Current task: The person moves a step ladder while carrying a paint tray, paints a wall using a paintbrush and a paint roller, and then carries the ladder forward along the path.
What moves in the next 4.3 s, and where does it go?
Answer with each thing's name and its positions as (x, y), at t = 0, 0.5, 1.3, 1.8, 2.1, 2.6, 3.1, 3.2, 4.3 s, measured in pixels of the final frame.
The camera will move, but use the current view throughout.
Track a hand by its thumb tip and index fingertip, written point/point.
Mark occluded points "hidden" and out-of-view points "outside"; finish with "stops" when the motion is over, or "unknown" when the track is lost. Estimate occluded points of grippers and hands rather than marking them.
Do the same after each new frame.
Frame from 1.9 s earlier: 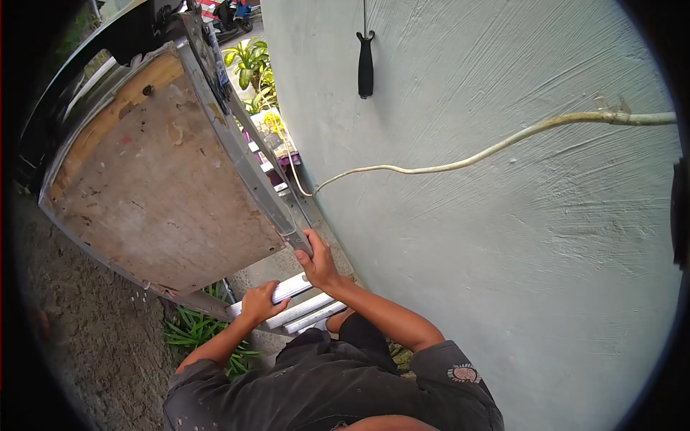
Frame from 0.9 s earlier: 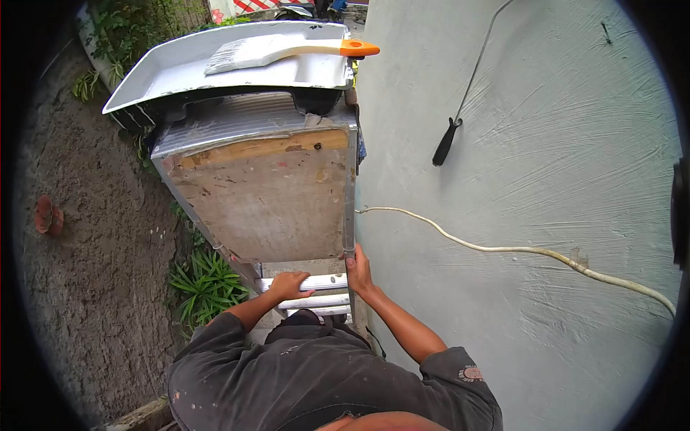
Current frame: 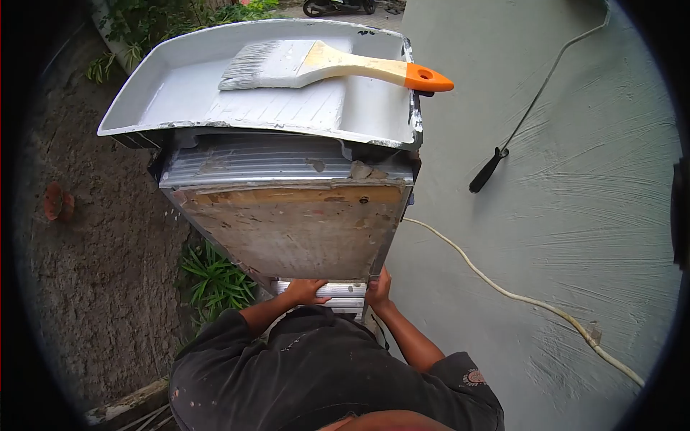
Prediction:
left hand: (328, 300)/(325, 284) (327, 300)/(326, 283) (298, 366)/(322, 353) unknown
right hand: (373, 282)/(370, 267) (412, 246)/(415, 213) (381, 242)/(385, 204) (381, 239)/(384, 205) (381, 239)/(383, 207) (383, 237)/(382, 206) (386, 235)/(387, 205) (385, 238)/(384, 207) (379, 239)/(379, 206)

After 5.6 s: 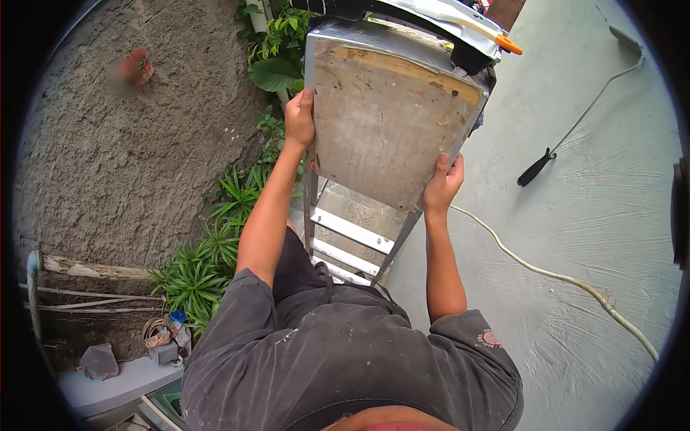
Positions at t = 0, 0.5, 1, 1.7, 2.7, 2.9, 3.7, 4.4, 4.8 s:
white paint tray: (420, 19) (420, 19) (420, 19) (420, 19) (420, 19) (420, 19) (420, 19) (420, 19) (389, 18)
orange-tipped paintbrush: (474, 24) (474, 24) (474, 24) (474, 24) (474, 24) (474, 24) (474, 24) (474, 24) (449, 20)
left hand: (307, 89)/(320, 99) (307, 90)/(320, 100) (309, 91)/(322, 98) (313, 92)/(322, 96) (314, 104)/(327, 111) (311, 103)/(323, 112) (311, 105)/(326, 112) (296, 70)/(294, 84) outside
right hand: (443, 152)/(441, 149) (448, 154)/(440, 151) (457, 164)/(450, 150) (450, 167)/(441, 162) (478, 157)/(459, 158) (499, 147)/(478, 146) (480, 138)/(463, 144) (541, 91)/(529, 90) (486, 32)/(500, 31)

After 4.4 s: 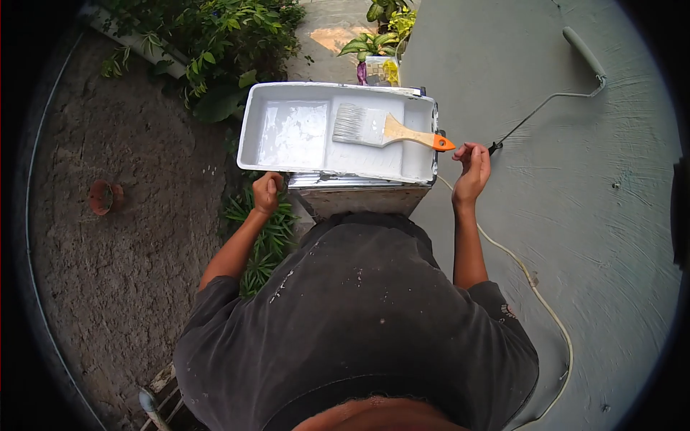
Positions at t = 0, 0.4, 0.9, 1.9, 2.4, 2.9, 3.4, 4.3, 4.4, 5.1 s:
orange-tipped paintbrush: (390, 129) (389, 129) (378, 101) (294, 102) (330, 102) (312, 122) (313, 116) (379, 123) (378, 124) (378, 130)
left hand: (276, 179)/(277, 181) (224, 96)/(259, 82) (246, 98)/(271, 83) (250, 83)/(291, 84) (279, 57)/(317, 66) (308, 65)/(327, 79) (307, 65)/(326, 77) (305, 65)/(322, 74) (306, 65)/(323, 73) (297, 60)/(315, 67)
right hand: (477, 148)/(467, 144) (424, 150)/(436, 132) (414, 73)/(404, 69) (272, 89)/(283, 82) (332, 89)/(336, 84) (308, 128)/(310, 116) (312, 109)/(317, 101) (402, 108)/(412, 107) (406, 111)/(424, 103) (470, 132)/(459, 128)

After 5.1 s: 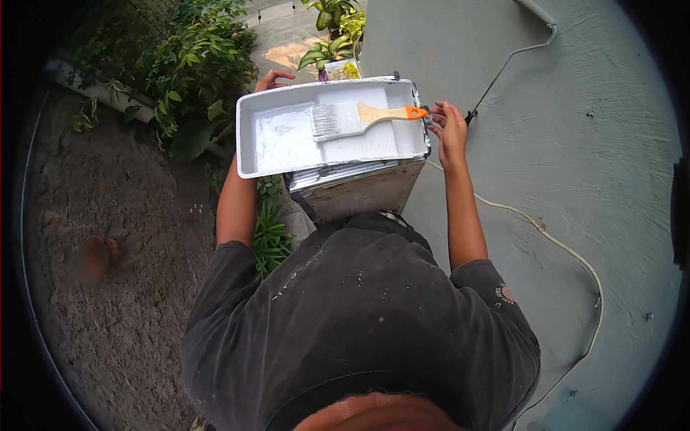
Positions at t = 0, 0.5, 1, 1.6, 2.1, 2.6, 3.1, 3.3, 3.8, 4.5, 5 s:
left hand: (272, 72)/(289, 75) (272, 68)/(293, 78) (236, 102)/(263, 94) (276, 199)/(282, 186) (278, 199)/(286, 188) (280, 199)/(290, 191) (286, 202)/(285, 196) (292, 201)/(289, 196) (301, 205)/(301, 199) (292, 194)/(308, 191) (283, 177)/(289, 174)
right hand: (446, 104)/(436, 104) (402, 77)/(388, 81) (390, 69)/(378, 72) (382, 69)/(373, 78) (384, 70)/(374, 79) (380, 70)/(370, 79) (383, 69)/(373, 78) (385, 71)/(375, 79) (387, 73)/(376, 81) (379, 75)/(375, 90) (381, 74)/(375, 88)

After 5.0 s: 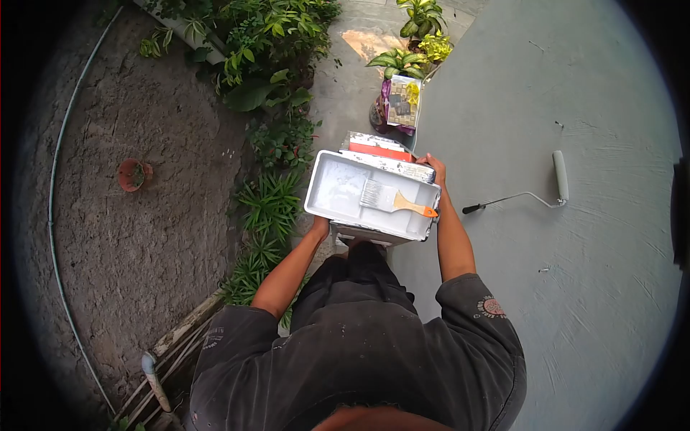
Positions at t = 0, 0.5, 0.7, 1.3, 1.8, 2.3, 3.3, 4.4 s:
orange-tipped paintbrush: (397, 201) (397, 201) (397, 201) (397, 201) (397, 201) (397, 201) (398, 202) (518, 271)
right hand: (428, 153)/(419, 161) (428, 153)/(418, 160) (427, 152)/(417, 161) (427, 150)/(416, 157) (428, 152)/(418, 157) (457, 167)/(453, 166) (412, 215)/(418, 206) (519, 293)/(521, 286)

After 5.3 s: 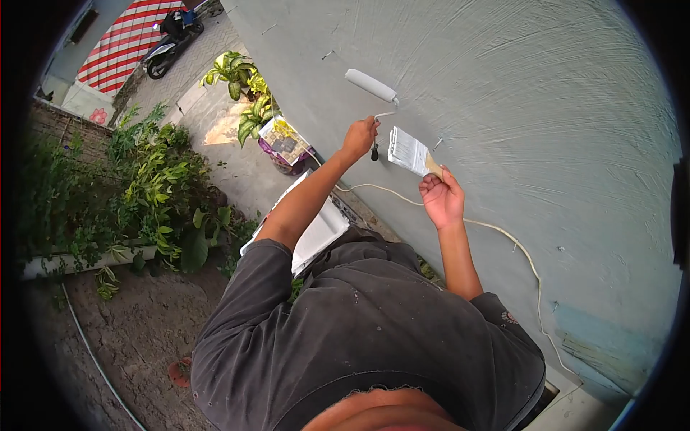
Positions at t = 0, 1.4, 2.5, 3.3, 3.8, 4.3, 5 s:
orange-tipped paintbrush: (423, 159) (338, 86) (341, 60) (334, 111) (330, 82) (320, 80) (346, 81)
black-handled paint roller: (377, 114) (235, 130) (233, 134) (227, 138) (228, 139) (235, 133) (233, 137)
left hand: (377, 123)/(373, 127) (251, 132)/(256, 132) (248, 137)/(253, 137) (243, 140)/(248, 139) (244, 142)/(249, 142) (250, 134)/(256, 134) (250, 139)/(256, 139)
right hand: (445, 173)/(441, 167) (341, 96)/(342, 90) (344, 72)/(344, 66) (346, 120)/(342, 118) (340, 99)/(336, 87) (328, 94)/(327, 85) (347, 104)/(352, 88)

